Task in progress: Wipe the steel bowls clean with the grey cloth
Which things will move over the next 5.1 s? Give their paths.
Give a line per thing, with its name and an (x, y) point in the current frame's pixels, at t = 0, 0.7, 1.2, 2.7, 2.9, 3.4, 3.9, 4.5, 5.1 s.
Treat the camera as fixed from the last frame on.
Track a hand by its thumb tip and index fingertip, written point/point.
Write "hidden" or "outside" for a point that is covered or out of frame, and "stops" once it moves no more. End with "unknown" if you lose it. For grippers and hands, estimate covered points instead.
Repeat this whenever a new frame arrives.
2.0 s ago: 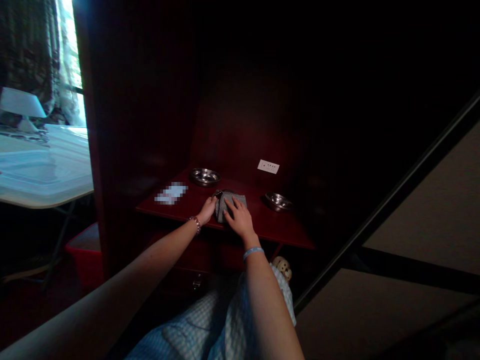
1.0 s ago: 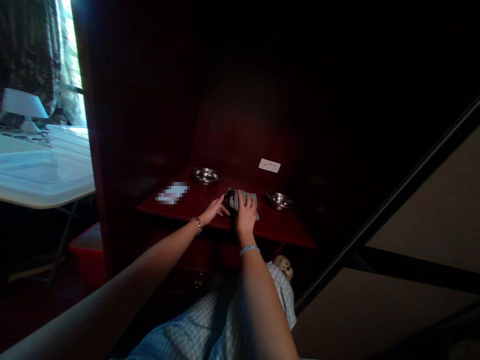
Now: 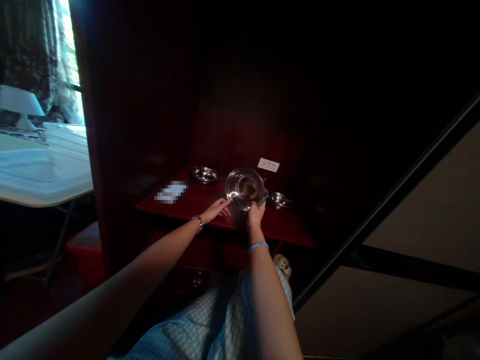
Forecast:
steel bowl: (245, 189) (235, 197) (235, 199) (237, 202) (237, 202) (237, 202) (235, 201) (234, 200) (231, 194)
grey cloth: (261, 197) (253, 209) hidden (226, 204) (226, 205) (230, 212) (246, 211) (232, 212) (241, 209)
left hand: (232, 199)/(230, 204) (226, 201)/(227, 200) (225, 202)/(227, 200) (224, 192)/(228, 198) (223, 192)/(228, 200) (222, 191)/(227, 199) (222, 191)/(226, 199) (220, 190)/(224, 198) (216, 189)/(222, 195)
right hand: (252, 201)/(259, 189) (246, 203)/(245, 201) unknown

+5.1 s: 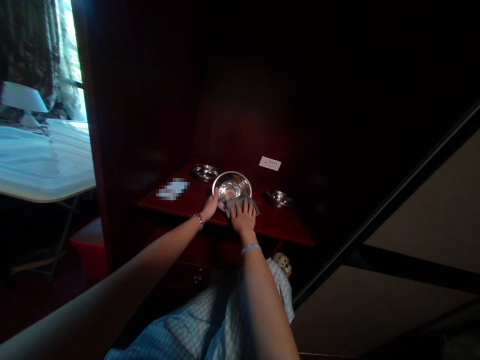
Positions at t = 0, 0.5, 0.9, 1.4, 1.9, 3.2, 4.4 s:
steel bowl: (232, 192) (232, 192) (235, 193) (236, 193) (236, 193) (241, 199) (238, 199)
right hand: (232, 208)/(237, 202) (241, 206)/(253, 201) (243, 202)/(244, 199) (237, 206)/(237, 204) (239, 206)/(240, 205) (248, 205)/(248, 202) (247, 206)/(247, 203)

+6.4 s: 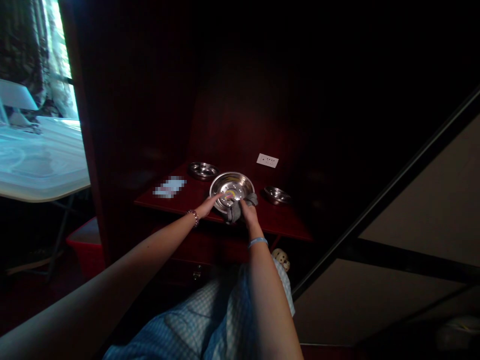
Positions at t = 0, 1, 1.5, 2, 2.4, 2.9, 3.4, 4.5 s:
steel bowl: (232, 194) (233, 190) (234, 193) (236, 194) (236, 196) (237, 203) (239, 200) (237, 191)
grey cloth: (239, 208) (235, 208) (239, 209) (243, 208) (246, 209) (249, 210) (251, 211) (242, 207)
left hand: (225, 192)/(226, 194) (227, 199)/(226, 195) (225, 201)/(227, 194) (225, 203)/(229, 191) (225, 203)/(227, 196) (222, 205)/(224, 202) (225, 199)/(227, 195) (231, 203)/(231, 196)
right hand: (240, 198)/(237, 201) (234, 203)/(234, 203) (238, 204)/(241, 201) (243, 205)/(247, 202) (246, 205)/(249, 203) unknown

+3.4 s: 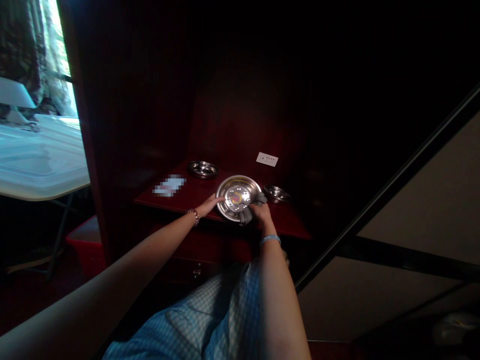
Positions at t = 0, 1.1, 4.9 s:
grey cloth: (251, 209) (241, 206) (252, 206)
right hand: (250, 205)/(250, 204) (243, 199)/(246, 196) (256, 192)/(258, 201)

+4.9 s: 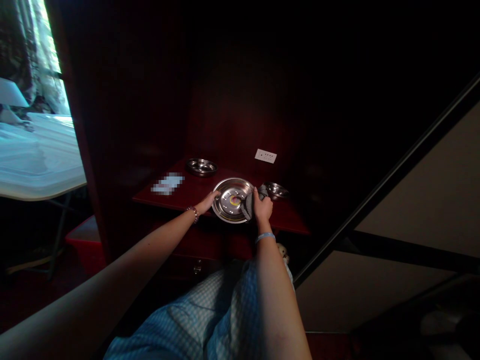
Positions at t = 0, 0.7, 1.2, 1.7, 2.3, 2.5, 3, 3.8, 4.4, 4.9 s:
grey cloth: (251, 203) (266, 204) (269, 200) (271, 195) (247, 188) (243, 189) (235, 191) (241, 203) (244, 194) (240, 190)
right hand: (255, 189)/(257, 198) (282, 200)/(274, 195) unknown

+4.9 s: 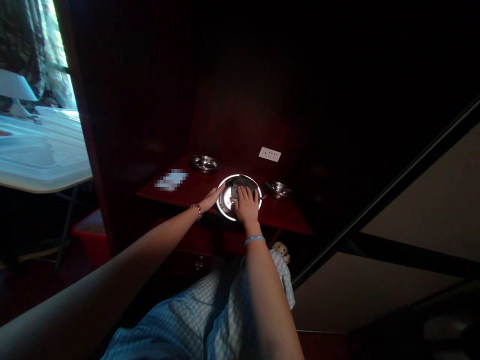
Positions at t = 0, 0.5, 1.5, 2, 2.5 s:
grey cloth: (244, 188) (246, 199) (237, 192) (277, 193) (277, 190)
right hand: (236, 199)/(237, 187) (242, 196)/(244, 200) (250, 185)/(242, 184) (288, 196)/(277, 183) (281, 195)/(274, 188)

